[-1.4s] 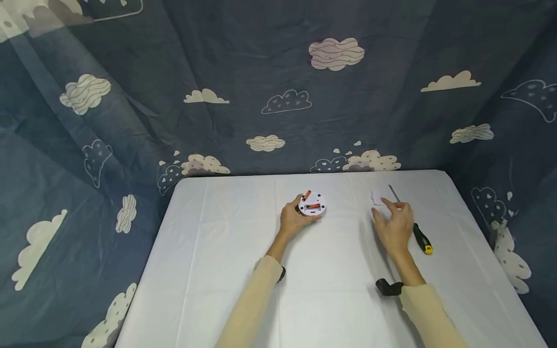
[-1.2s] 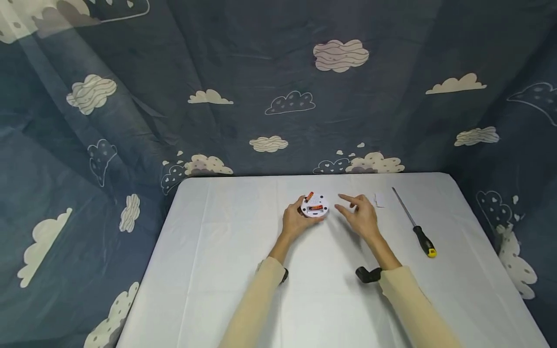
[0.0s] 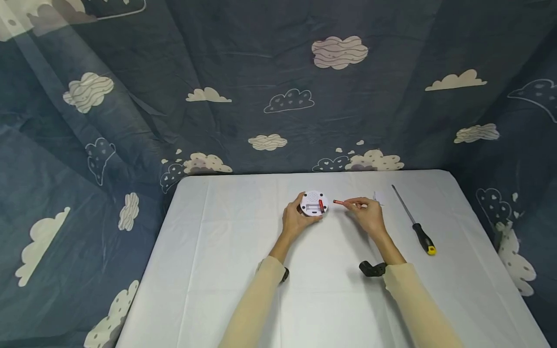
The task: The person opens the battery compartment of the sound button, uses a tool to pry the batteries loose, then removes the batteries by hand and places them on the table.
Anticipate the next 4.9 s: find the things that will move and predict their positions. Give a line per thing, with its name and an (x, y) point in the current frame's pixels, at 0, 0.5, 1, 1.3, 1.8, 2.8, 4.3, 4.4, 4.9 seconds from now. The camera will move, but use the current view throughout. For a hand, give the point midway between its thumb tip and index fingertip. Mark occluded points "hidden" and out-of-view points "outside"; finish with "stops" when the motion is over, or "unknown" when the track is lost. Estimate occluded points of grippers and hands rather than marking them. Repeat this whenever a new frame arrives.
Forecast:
orange battery: (339, 202) (399, 195) (427, 191) stops
orange battery: (321, 205) (321, 205) (321, 205) (321, 205) (321, 205) (321, 205) (311, 213) (311, 212) (339, 200)
right hand: (353, 202) (414, 197) (437, 191) (435, 192) (430, 194) (333, 202) (318, 210) (319, 209) (343, 200)

